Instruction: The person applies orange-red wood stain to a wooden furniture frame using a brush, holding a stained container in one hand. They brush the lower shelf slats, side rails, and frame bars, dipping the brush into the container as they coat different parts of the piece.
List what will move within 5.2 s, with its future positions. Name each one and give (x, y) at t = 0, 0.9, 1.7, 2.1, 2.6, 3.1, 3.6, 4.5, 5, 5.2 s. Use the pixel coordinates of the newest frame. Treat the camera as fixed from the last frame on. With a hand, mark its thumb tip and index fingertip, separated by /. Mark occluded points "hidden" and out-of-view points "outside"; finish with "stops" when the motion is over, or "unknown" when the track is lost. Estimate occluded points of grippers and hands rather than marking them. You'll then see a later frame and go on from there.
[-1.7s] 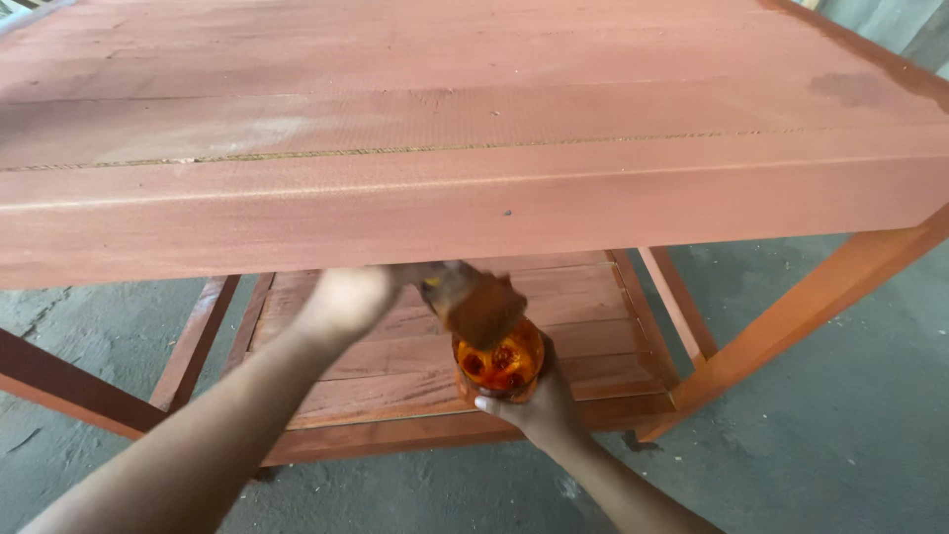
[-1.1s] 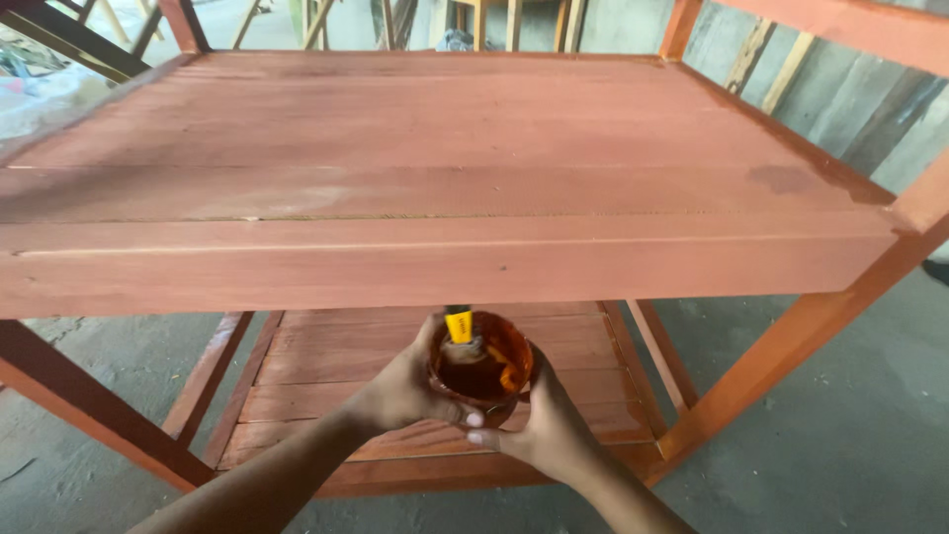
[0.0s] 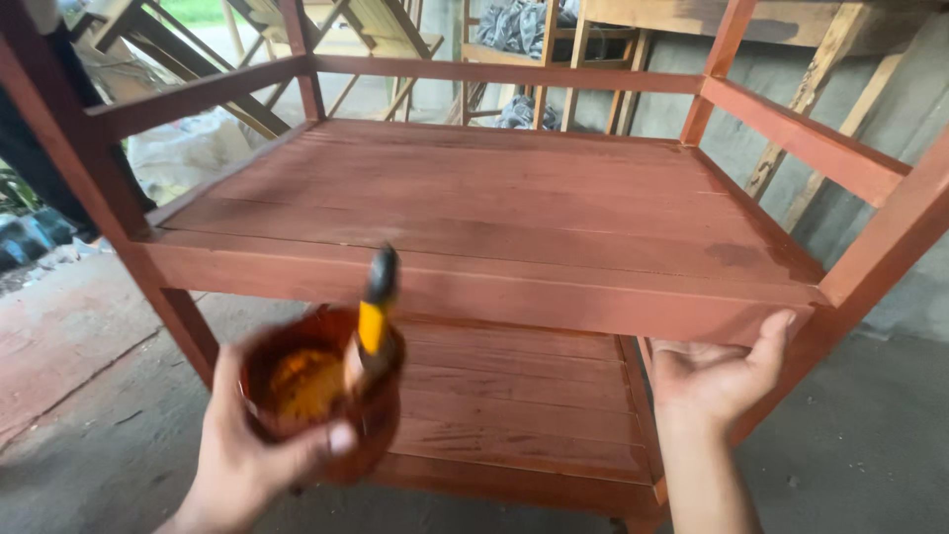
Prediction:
paintbrush with yellow and black handle: (369, 338) (275, 226) (492, 294) (542, 299) (491, 296) (465, 289) (559, 339) (662, 445) (673, 387) (626, 385)
stained cut plastic bottle container: (323, 393) (284, 310) (491, 356) (543, 364) (494, 351) (476, 353) (569, 396) (710, 493) (701, 465) (646, 449)
red wooden shelf frame: (474, 289) (478, 280) (477, 340) stops
left hand: (342, 433)/(286, 335) (287, 307)/(243, 243) (486, 354)/(480, 297) (533, 314)/(534, 295) (510, 286)/(500, 278) (480, 311)/(463, 296) (578, 340)/(565, 346) (648, 467)/(684, 448) (671, 423)/(668, 387) (629, 416)/(641, 388)
right hand: (792, 318)/(765, 274) (754, 338)/(723, 282) (473, 391)/(499, 323) (519, 391)/(567, 317) (474, 382)/(510, 307) (454, 377)/(490, 319) (539, 419)/(584, 364) (640, 518)/(725, 454) (651, 498)/(739, 430) (609, 478)/(670, 402)

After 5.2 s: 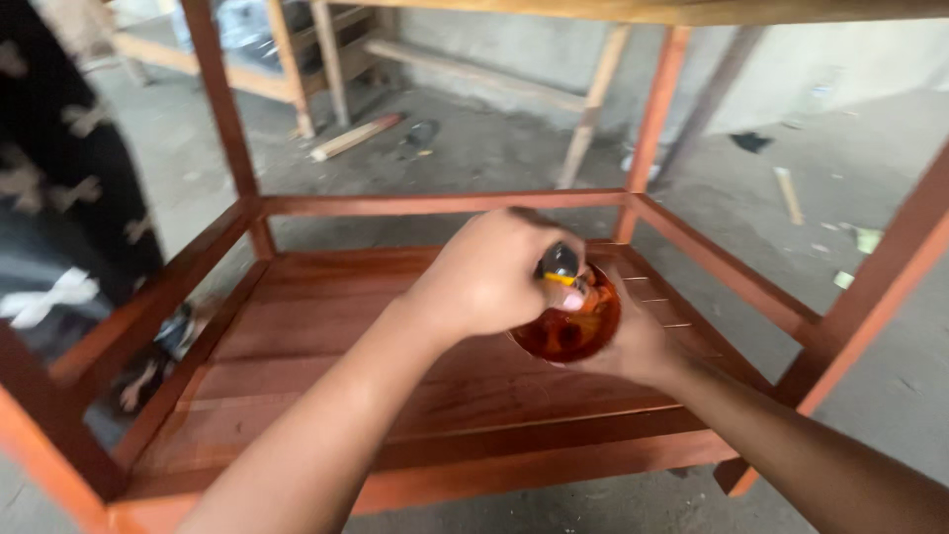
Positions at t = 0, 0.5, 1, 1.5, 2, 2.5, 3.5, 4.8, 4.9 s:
paintbrush with yellow and black handle: (560, 277) (501, 260) (463, 277) (380, 169) (334, 260) (466, 279) (488, 275) (574, 229) (517, 231)
stained cut plastic bottle container: (568, 316) (533, 315) (511, 307) (463, 275) (566, 283) (661, 273) (664, 279) (695, 391) (686, 388)
left hand: (582, 306)/(574, 273) (528, 249)/(498, 251) (469, 259)/(467, 268) (398, 152)/(381, 144) (354, 254)/(347, 256) (500, 284)/(496, 274) (520, 270)/(513, 267) (581, 227)/(575, 225) (516, 217)/(509, 213)
right hand: (552, 360)/(565, 263) (513, 363)/(548, 285) (484, 358)/(512, 270) (447, 309)/(477, 244) (542, 320)/(584, 248) (626, 304)/(661, 234) (630, 317)/(656, 257) (666, 426)/(709, 365) (652, 425)/(692, 363)

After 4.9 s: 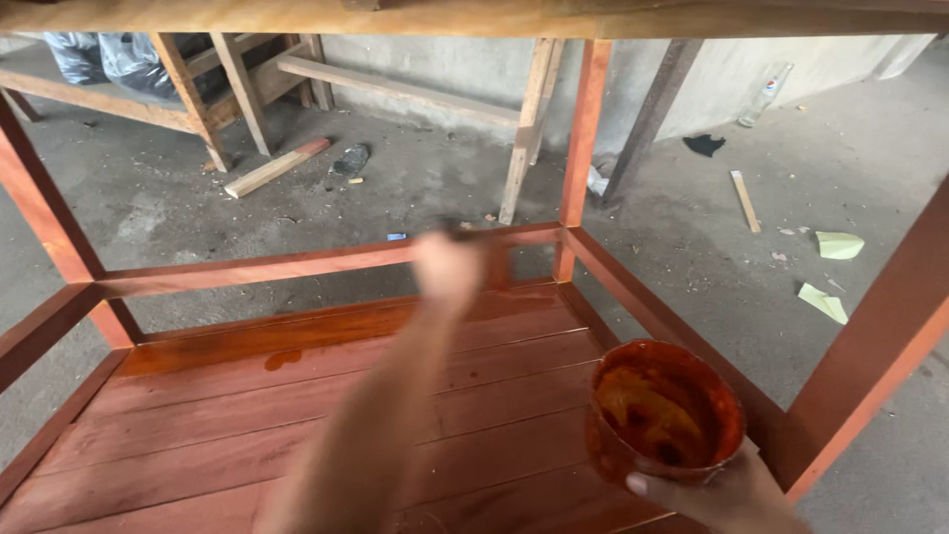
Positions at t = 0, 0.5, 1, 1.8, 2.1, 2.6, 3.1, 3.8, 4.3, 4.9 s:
paintbrush with yellow and black handle: (474, 255) (438, 300) (538, 286) (170, 327) (190, 298) (373, 311) (555, 291) hidden hidden hidden
stained cut plastic bottle container: (663, 420) (656, 407) (673, 423) (589, 362) (620, 347) (650, 380) (722, 468) (664, 493) (622, 479) (580, 466)
left hand: (472, 241)/(464, 238) (424, 284)/(429, 292) (519, 264)/(515, 271) (164, 309)/(153, 313) (171, 283)/(176, 288) (361, 292)/(359, 295) (538, 267)/(533, 272) (389, 258)/(391, 265) (531, 285)/(522, 288) (524, 273)/(508, 274)
right hand: (631, 467)/(667, 388) (621, 455)/(656, 367) (637, 467)/(677, 396) (560, 410)/(594, 342) (589, 393)/(620, 325) (623, 428)/(654, 350) (653, 451)/(681, 369) (623, 460)/(650, 400) (624, 522)/(629, 461) (567, 484)/(567, 448)

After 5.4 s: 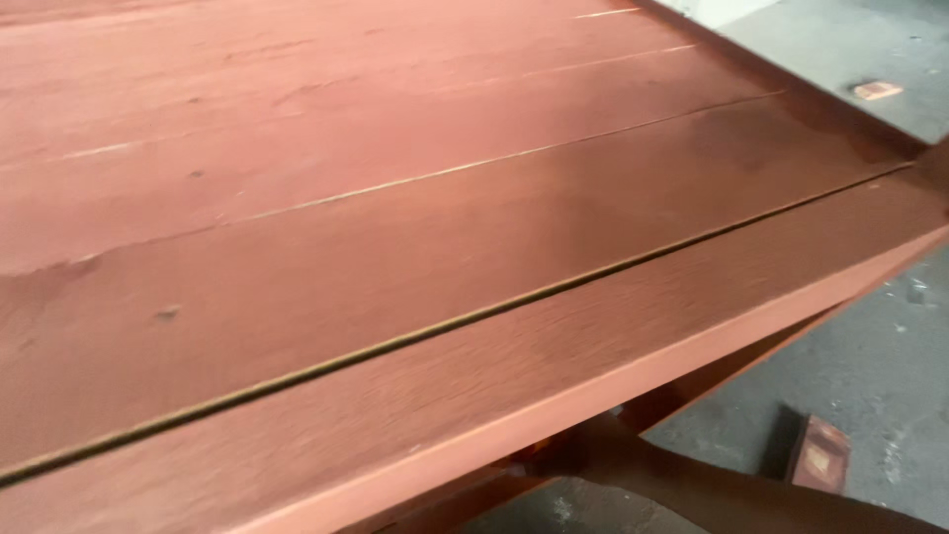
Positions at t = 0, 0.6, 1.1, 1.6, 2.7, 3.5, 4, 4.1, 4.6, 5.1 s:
paintbrush with yellow and black handle: hidden hidden hidden hidden (329, 334) (332, 360) (270, 383) (272, 396) (264, 453) (270, 424)
stained cut plastic bottle container: (510, 447) (423, 484) (347, 488) (365, 471) (384, 394) (381, 403) (317, 414) (323, 418) (360, 403) (376, 402)
red wooden shelf frame: (445, 252) (445, 252) (445, 252) (445, 252) (247, 523) (264, 501) stops
left hand: (394, 271)/(380, 279) (142, 384)/(159, 399) (123, 435)/(154, 447) (199, 425)/(244, 415) outside/(88, 199) (259, 320)/(262, 315) (295, 414)/(271, 369) (299, 422)/(275, 380) (284, 470)/(272, 451) (289, 423)/(263, 408)
right hand: (512, 470)/(502, 411) (424, 511)/(408, 453) (332, 508)/(322, 492) (343, 485)/(343, 453) (379, 458)/(387, 346) (376, 463)/(388, 355) (315, 478)/(317, 370) (320, 482)/(324, 368) (353, 470)/(353, 361) (367, 457)/(378, 348)

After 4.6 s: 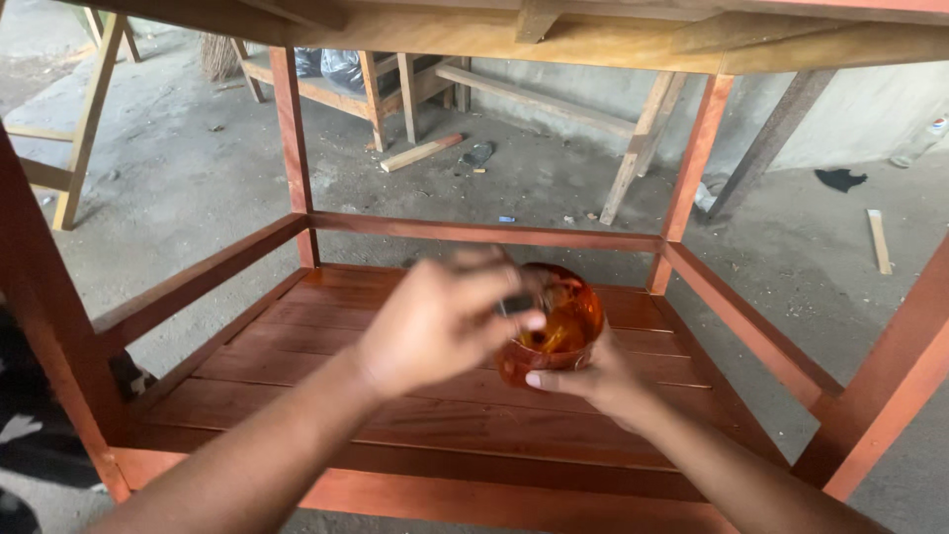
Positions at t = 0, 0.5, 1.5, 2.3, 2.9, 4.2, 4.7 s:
paintbrush with yellow and black handle: (526, 297) (515, 288) (450, 295) (457, 326) (404, 311) (397, 292) (531, 312)
stained cut plastic bottle container: (552, 326) (554, 339) (632, 301) (617, 305) (624, 301) (714, 293) (690, 280)
left hand: (534, 320)/(536, 295) (530, 293)/(515, 273) (439, 274)/(432, 278) (504, 335)/(498, 321) (447, 311)/(442, 308) (407, 272)/(401, 277) (531, 290)/(531, 296)
right hand: (532, 380)/(553, 289) (536, 381)/(565, 294) (612, 333)/(640, 278) (602, 340)/(627, 282) (610, 337)/(624, 284) (690, 334)/(729, 263) (668, 319)/(705, 234)

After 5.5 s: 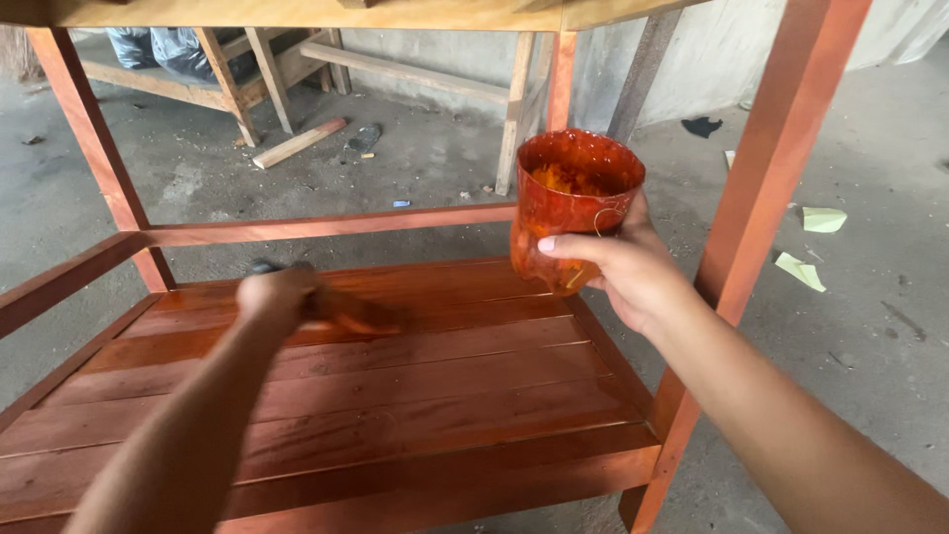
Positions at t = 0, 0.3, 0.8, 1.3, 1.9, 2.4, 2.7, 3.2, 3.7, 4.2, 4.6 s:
paintbrush with yellow and black handle: (319, 301) (367, 296) (459, 270) (208, 288) (183, 272) (195, 297) (222, 301) (416, 244) (211, 349) (387, 332) (510, 311)
stained cut plastic bottle container: (574, 211) (570, 222) (571, 231) (436, 245) (420, 252) (432, 269) (487, 284) (573, 280) (574, 275) (544, 270) (567, 247)
left hand: (315, 274)/(315, 282) (358, 267)/(362, 274) (446, 246)/(447, 254) (198, 266)/(198, 271) (214, 262)/(214, 267) (247, 275)/(244, 282) (262, 284)/(255, 284) (407, 227)/(410, 227) (198, 321)/(199, 326) (378, 301)/(379, 307) (501, 281)/(498, 296)
right hand: (551, 251)/(596, 174) (549, 265)/(586, 174) (550, 267)/(594, 187) (414, 285)/(458, 206) (394, 286)/(429, 221) (403, 310)/(429, 236) (468, 327)/(504, 250) (557, 328)/(578, 254) (562, 318)/(582, 239) (529, 313)/(560, 220) (553, 291)/(580, 210)

